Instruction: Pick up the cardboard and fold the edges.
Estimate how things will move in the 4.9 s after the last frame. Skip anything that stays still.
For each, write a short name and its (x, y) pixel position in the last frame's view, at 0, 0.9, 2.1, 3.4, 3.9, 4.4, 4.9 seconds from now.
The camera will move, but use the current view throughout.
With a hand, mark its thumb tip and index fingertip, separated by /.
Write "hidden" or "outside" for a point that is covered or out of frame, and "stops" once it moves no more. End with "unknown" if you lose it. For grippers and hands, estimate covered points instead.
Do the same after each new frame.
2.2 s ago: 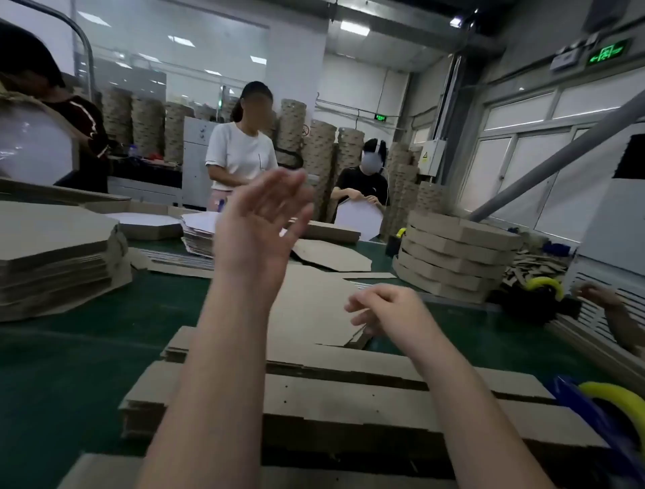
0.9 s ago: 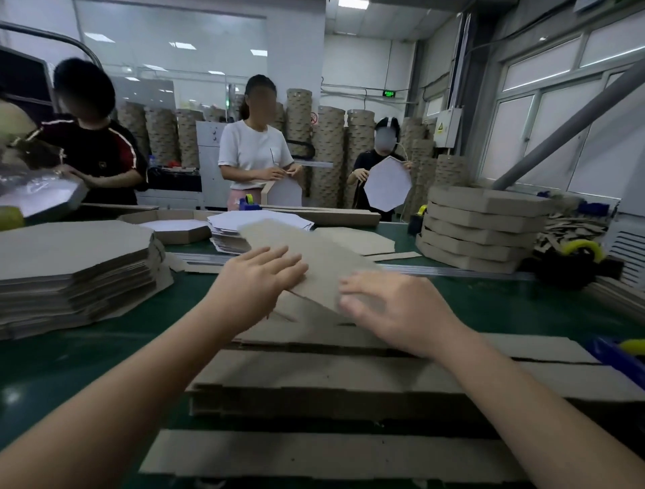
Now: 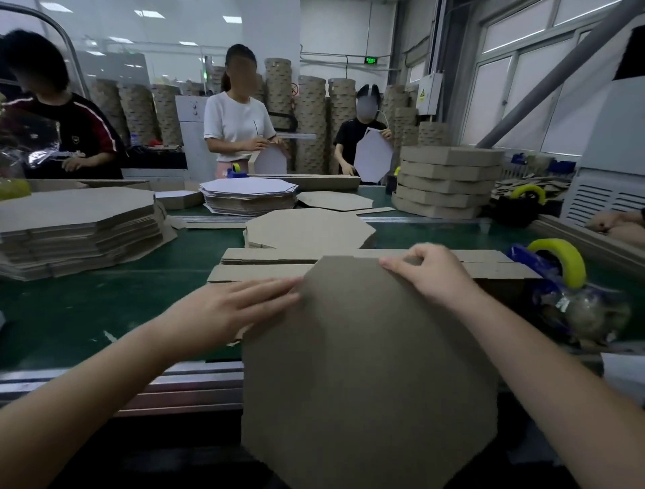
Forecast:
octagonal cardboard panel: (369, 375) (327, 387) (329, 370) (329, 370) (357, 372) (367, 378) (364, 382)
long creased cardboard strip: (378, 270) (371, 273) (357, 241) (407, 298) (385, 314) (379, 313) (379, 315)
left hand: (255, 306)/(299, 289) (299, 277)/(298, 266) (264, 278)/(283, 234) (367, 321)/(369, 271) (351, 327)/(337, 265) (358, 332)/(337, 268) (355, 332)/(334, 271)
right hand: (377, 256)/(399, 274) (348, 298)/(356, 306) (413, 239)/(413, 208) (421, 304)/(414, 274) (408, 319)/(395, 292) (402, 321)/(388, 294) (403, 323)/(389, 297)

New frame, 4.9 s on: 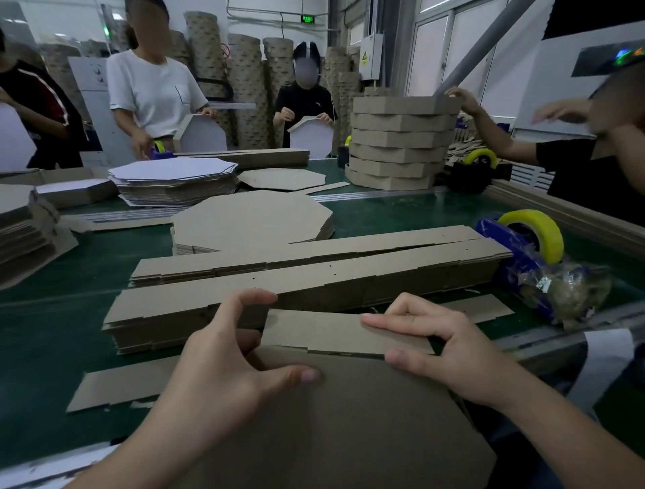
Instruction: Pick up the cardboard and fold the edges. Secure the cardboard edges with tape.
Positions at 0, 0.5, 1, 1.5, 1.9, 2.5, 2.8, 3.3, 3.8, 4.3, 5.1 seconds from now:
octagonal cardboard panel: (338, 439) (334, 444) (323, 452) (332, 455) (329, 452) (398, 460) (417, 448) (413, 427) (408, 442) (385, 469) (388, 459)
long creased cardboard strip: (348, 334) (345, 339) (338, 342) (366, 358) (363, 356) (421, 368) (443, 357) (430, 355) (463, 346) (462, 349) (457, 345)
left hand: (319, 395)/(280, 295) (317, 397)/(282, 299) (310, 385)/(322, 321) (354, 389)/(386, 360) (346, 383)/(380, 361) (393, 376)/(425, 350) (413, 367)/(442, 347) (399, 355)/(424, 346) (425, 364)/(465, 341) (425, 363)/(456, 337) (427, 358)/(451, 335)
right hand: (383, 356)/(360, 318) (381, 367)/(356, 323) (371, 375)/(346, 324) (376, 340)/(345, 334) (367, 341)/(336, 332) (431, 404)/(391, 329) (448, 393)/(410, 320) (434, 384)/(402, 322) (598, 251)/(591, 264) (577, 258)/(580, 261) (600, 297)/(601, 306)

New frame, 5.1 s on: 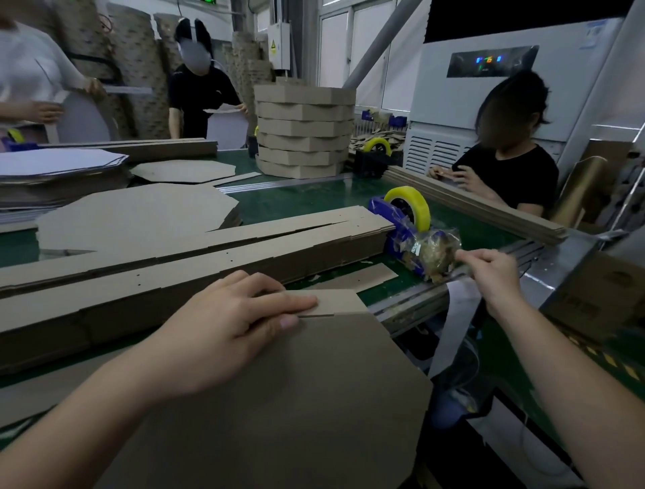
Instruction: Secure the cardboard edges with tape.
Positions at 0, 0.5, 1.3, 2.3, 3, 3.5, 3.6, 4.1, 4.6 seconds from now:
octagonal cardboard panel: (277, 415) (271, 419) (265, 427) (279, 437) (312, 421) (296, 430) (292, 433) (285, 427) (280, 416)
long creased cardboard strip: (324, 302) (316, 302) (328, 307) (325, 311) (355, 311) (316, 337) (315, 334) (322, 325) (331, 325)
piece of clear tape: (450, 254) (327, 269) (305, 327) (306, 326) hidden hidden hidden hidden hidden
left hand: (295, 317)/(324, 296) (297, 319)/(307, 310) (293, 326)/(319, 307) (313, 360)/(324, 304) (309, 356)/(319, 303) (274, 378)/(302, 333) (306, 371)/(325, 337) (303, 348)/(325, 325) (309, 345)/(326, 323)
right hand: (454, 253)/(454, 260) (329, 289)/(326, 291) (306, 323)/(294, 354) (344, 306)/(345, 281) (385, 300)/(381, 313) (337, 332)/(325, 315) (321, 333)/(312, 315) (339, 310)/(333, 311) (449, 213)/(444, 216)

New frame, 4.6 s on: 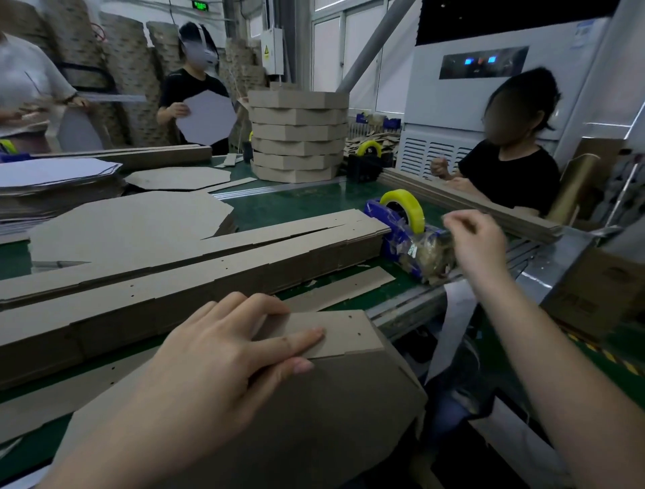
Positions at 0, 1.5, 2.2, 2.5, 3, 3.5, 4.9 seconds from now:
octagonal cardboard panel: (277, 429) (286, 418) (277, 434) (277, 435) (278, 438) (271, 440) (342, 426)
long creased cardboard strip: (328, 333) (337, 322) (336, 323) (340, 323) (343, 329) (322, 323) (311, 335)
piece of clear tape: hidden (419, 251) (321, 348) (320, 348) (326, 352) (303, 340) hidden
left hand: (305, 354)/(322, 330) (318, 344)/(322, 333) (303, 348)/(308, 335) (304, 352)/(324, 334) (336, 344)/(319, 353) (308, 388)/(312, 330) (265, 402)/(271, 336)
right hand: (445, 215)/(440, 218) (422, 259)/(425, 264) (332, 344)/(313, 358) (319, 341)/(307, 365) (311, 373)/(303, 390) (350, 337)/(358, 299) (361, 298)/(353, 302)

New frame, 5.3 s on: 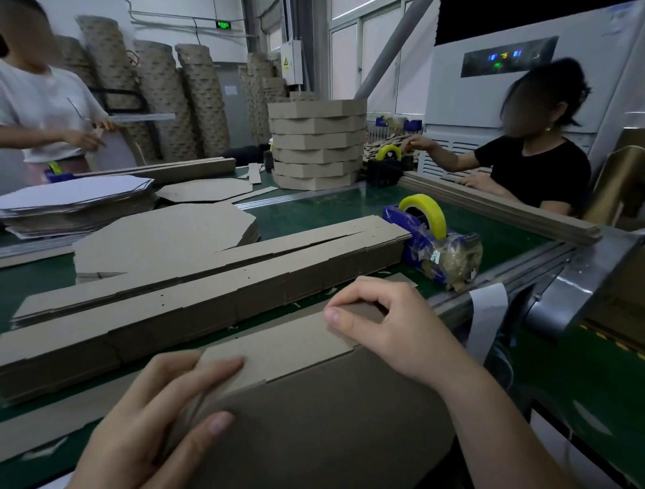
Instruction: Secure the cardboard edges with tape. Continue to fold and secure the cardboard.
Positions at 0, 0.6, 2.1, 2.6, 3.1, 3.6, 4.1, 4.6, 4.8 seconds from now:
octagonal cardboard panel: (312, 434) (309, 440) (309, 477) (294, 483) outside outside outside outside outside
long creased cardboard strip: (282, 353) (298, 342) (352, 337) (346, 336) (341, 337) (341, 346) (351, 343) (345, 338) (352, 353)
piece of clear tape: hidden hidden hidden (477, 261) (340, 340) (326, 357) (335, 368) (322, 358) hidden
left hand: (229, 410)/(248, 353) (280, 381)/(312, 343) (336, 365)/(356, 332) (332, 361)/(344, 329) (317, 357)/(331, 338) (315, 362)/(306, 350) (348, 344)/(317, 353) (330, 383)/(323, 341) (378, 381)/(367, 330)
right hand: (325, 309)/(323, 312) (334, 311)/(330, 311) (479, 236)/(489, 240) (483, 257)/(486, 267) (349, 348)/(349, 370) (332, 356)/(329, 381) (332, 373)/(316, 393) (389, 351)/(385, 317) (412, 353)/(383, 327)

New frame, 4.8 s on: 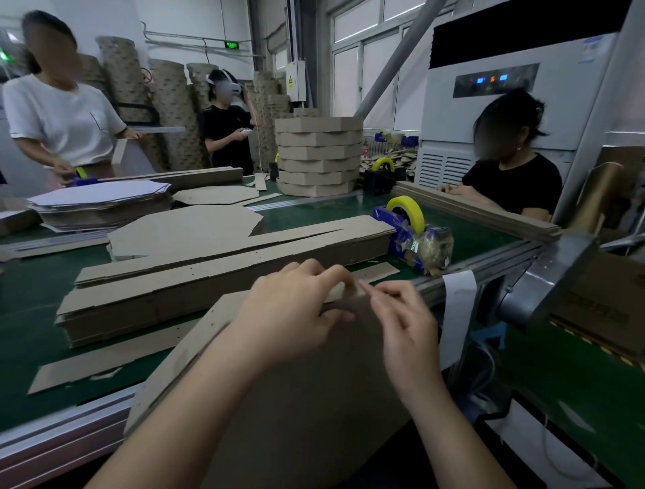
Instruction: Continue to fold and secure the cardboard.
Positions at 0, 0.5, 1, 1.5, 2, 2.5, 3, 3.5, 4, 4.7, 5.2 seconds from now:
octagonal cardboard panel: (297, 403) (320, 393) (308, 408) (305, 402) (312, 388) (313, 385) (312, 378) (312, 380) (311, 384) (299, 394) (305, 392)
long creased cardboard strip: (338, 292) (362, 292) (348, 308) (351, 311) (353, 299) stops
piece of clear tape: hidden hidden hidden hidden hidden hidden hidden (443, 241) (444, 245) (345, 316) (346, 314)
left hand: (355, 309)/(349, 278) (327, 314)/(333, 281) (322, 325)/(340, 304) (334, 320)/(349, 310) (337, 302)/(350, 294) (333, 304)/(348, 296) (333, 303)/(349, 293) (334, 303)/(348, 291) (334, 302)/(346, 292) (333, 307)/(336, 303) (330, 306)/(363, 290)
right hand: (378, 290)/(360, 277) (397, 279)/(390, 297) (373, 300)/(367, 295) (365, 298)/(355, 300) (441, 222)/(445, 226) (433, 219)/(440, 222) (451, 235)/(455, 235) (447, 247)/(445, 257) (454, 246)/(453, 253) (351, 314)/(343, 328) (347, 322)/(340, 341)

